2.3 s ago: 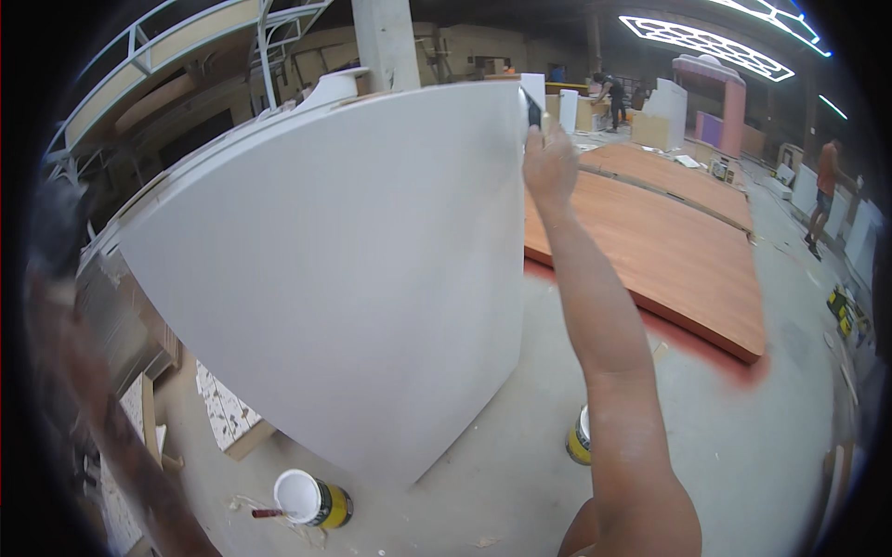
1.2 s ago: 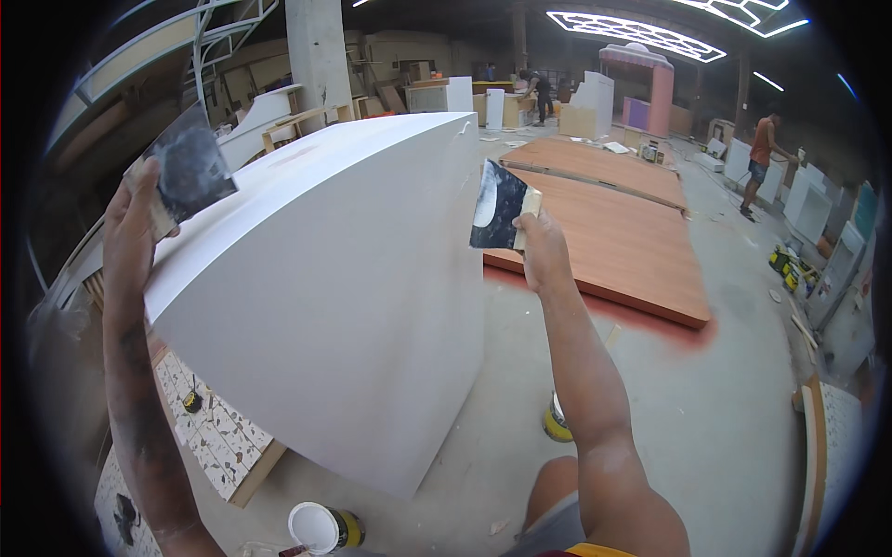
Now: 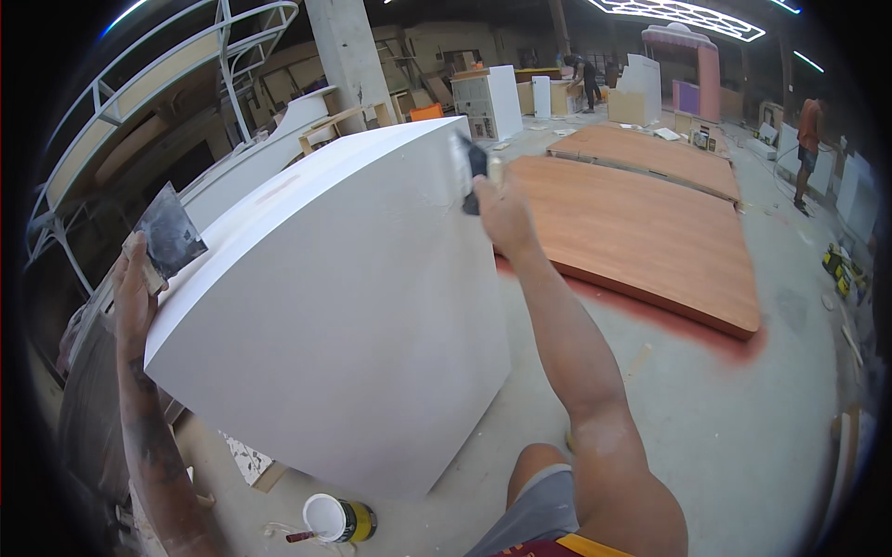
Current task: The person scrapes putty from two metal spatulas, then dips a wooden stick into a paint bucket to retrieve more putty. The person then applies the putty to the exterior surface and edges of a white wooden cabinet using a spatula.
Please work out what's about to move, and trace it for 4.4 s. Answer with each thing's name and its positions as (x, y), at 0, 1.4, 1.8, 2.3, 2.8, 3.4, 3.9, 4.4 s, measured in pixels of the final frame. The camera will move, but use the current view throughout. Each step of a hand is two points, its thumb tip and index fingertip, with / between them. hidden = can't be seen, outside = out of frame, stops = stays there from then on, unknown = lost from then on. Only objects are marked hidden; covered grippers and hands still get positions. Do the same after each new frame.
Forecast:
gray metal spatula with wooden grip: (167, 234) (170, 232) (170, 227) (165, 223) (170, 220) stops
dark metal spatula with wooden grip: (474, 173) (452, 144) (390, 183) (283, 271) (182, 361) (411, 203) (320, 245) (181, 382)
left hand: (139, 239)/(150, 239) (139, 235)/(152, 235) (139, 232)/(157, 230) (136, 229)/(158, 221) (144, 224)/(162, 219) (145, 226)/(159, 221) (137, 231)/(151, 225) (140, 225)/(156, 215)
right hand: (481, 183)/(483, 171) (455, 161)/(457, 135) (388, 198)/(393, 165) (288, 305)/(281, 257) (212, 409)/(176, 354) (423, 233)/(417, 179) (335, 276)/(321, 225) (219, 424)/(173, 371)

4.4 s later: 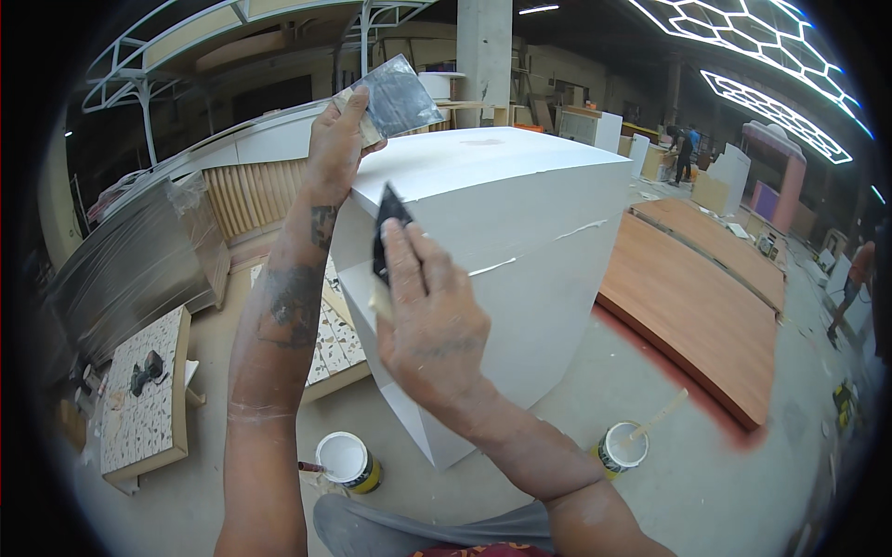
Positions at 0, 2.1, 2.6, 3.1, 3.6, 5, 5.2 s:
gray metal spatula with wooden grip: (393, 100) (377, 101) (389, 96) (391, 98) (373, 99) (336, 106) (339, 105)
dark metal spatula with wooden grip: (389, 240) (600, 191) (505, 206) (321, 288) (637, 229) (624, 241) (626, 240)
left hand: (360, 89)/(374, 93) (340, 94)/(350, 95) (360, 84)/(371, 87) (361, 84)/(371, 87) (339, 91)/(348, 89) (318, 131)/(305, 99) (320, 136)/(308, 100)
right hand: (395, 301)/(401, 222) (599, 204)/(594, 191) (505, 237)/(518, 186) (359, 341)/(348, 265) (637, 245)/(641, 224) (622, 256)/(622, 241) (627, 246)/(626, 235)

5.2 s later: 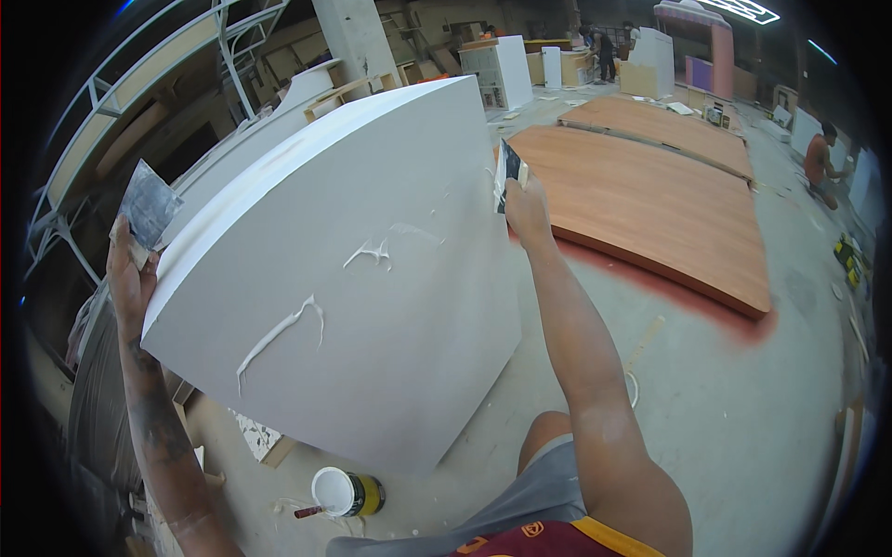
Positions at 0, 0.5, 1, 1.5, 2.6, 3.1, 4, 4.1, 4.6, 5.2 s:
gray metal spatula with wooden grip: (148, 206) (155, 206) (150, 206) (148, 204) (157, 199) (147, 193) (146, 208) (146, 211) (145, 208) (163, 190)
dark metal spatula with wooden grip: (510, 173) (496, 167) (509, 209) (484, 162) (218, 444) (478, 234) (524, 247) (514, 245) (489, 174) (344, 263)
left hand: (145, 246)/(124, 219) (136, 233)/(132, 212) (122, 227)/(126, 210) (129, 237)/(122, 210) (126, 204)/(133, 203) (138, 226)/(129, 202) (136, 252)/(124, 216) (138, 254)/(125, 218) (137, 254)/(120, 218) (134, 217)/(133, 201)
right hand: (512, 180)/(511, 166) (489, 189)/(494, 163) (511, 212)/(508, 199) (487, 173)/(482, 153) (262, 461)/(216, 422) (478, 256)/(477, 223) (524, 252)/(521, 242) (518, 244)/(513, 239) (489, 174)/(484, 167) (355, 298)/(347, 252)

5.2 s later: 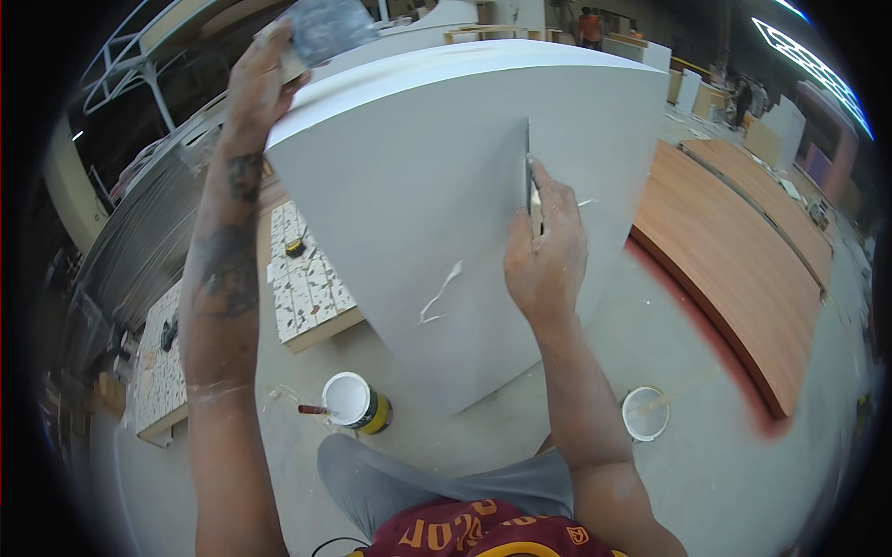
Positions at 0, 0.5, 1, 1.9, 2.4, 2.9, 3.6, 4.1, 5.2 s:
gray metal spatula with wooden grip: (326, 28) (329, 29) (326, 380) (328, 388) (327, 384) (341, 378) (319, 383) (406, 417) (340, 419)
dark metal spatula with wooden grip: (530, 174) (298, 308) (418, 305) (382, 405) (360, 418) (376, 411) (453, 399) (461, 405) (652, 219)
left hand: (280, 40)/(282, 28) (283, 21)/(296, 15) (295, 383)/(311, 382) (299, 389)/(316, 370) (301, 388)/(317, 368) (314, 378)/(328, 354) (293, 392)/(310, 408) (408, 425)/(410, 403) (322, 429)/(314, 413)
right hand: (526, 212)/(536, 166) (349, 346)/(305, 284) (432, 347)/(401, 293) (391, 420)/(351, 387) (378, 421)/(331, 409) (392, 414)/(344, 425) (465, 410)/(462, 383) (469, 419)/(463, 395) (651, 223)/(654, 211)

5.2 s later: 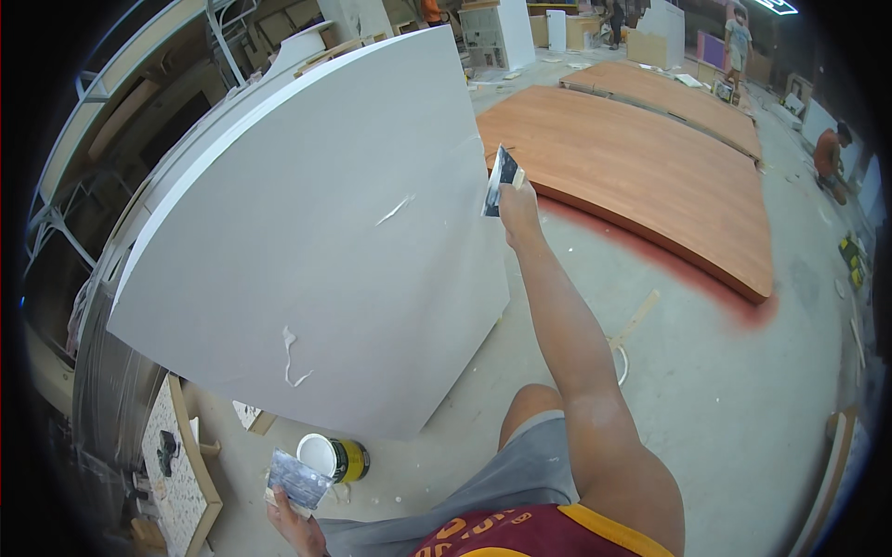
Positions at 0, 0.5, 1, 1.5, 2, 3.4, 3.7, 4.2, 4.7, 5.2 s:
gray metal spatula with wooden grip: (297, 482) (292, 494) (297, 494) (297, 473) (338, 452) (329, 483) (343, 456) (336, 447) (341, 450) (348, 455)
dark metal spatula with wooden grip: (502, 180) (482, 157) (498, 169) (457, 157) (333, 257) (482, 179) (484, 171) (491, 210) (458, 189) (334, 281)
left hand: (284, 496)/(276, 484) (272, 505)/(277, 494) (286, 507)/(281, 495) (275, 482)/(280, 462) (311, 451)/(326, 422) (307, 485)/(312, 468) (312, 465)/(319, 451) (310, 450)/(309, 428) (318, 451)/(324, 437) (327, 455)/(322, 431)
right hand: (500, 184)/(503, 170) (482, 174)/(487, 147) (498, 179)/(498, 157) (459, 170)/(456, 150) (338, 289)/(337, 244) (483, 196)/(486, 169) (480, 186)/(486, 162) (495, 205)/(496, 191) (460, 204)/(460, 183) (342, 311)/(335, 265)

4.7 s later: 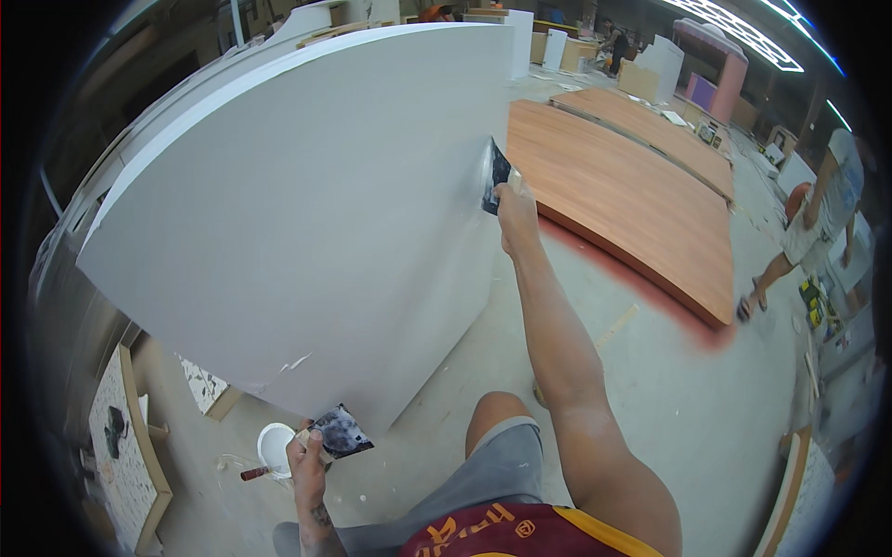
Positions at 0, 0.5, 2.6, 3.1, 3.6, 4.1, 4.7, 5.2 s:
gray metal spatula with wooden grip: (339, 433) (349, 439) (338, 445) (354, 444) (352, 452) (350, 459) (345, 457) (353, 453)
dark metal spatula with wooden grip: (496, 175) (387, 236) (488, 201) (417, 260) (286, 420) (502, 244) (484, 254) (498, 212)
left hand: (314, 433)/(318, 418) (327, 437)/(317, 411) (320, 444)/(307, 424) (336, 440)/(325, 417) (349, 457)/(345, 433) (332, 456)/(305, 431) (332, 459)/(304, 440) (338, 452)/(312, 433)
right hand: (498, 189)/(497, 170) (392, 269)/(390, 220) (486, 213)/(483, 195) (427, 290)/(420, 248) (314, 437)/(289, 399) (498, 263)/(507, 233) (480, 265)/(488, 237) (496, 228)/(495, 209)

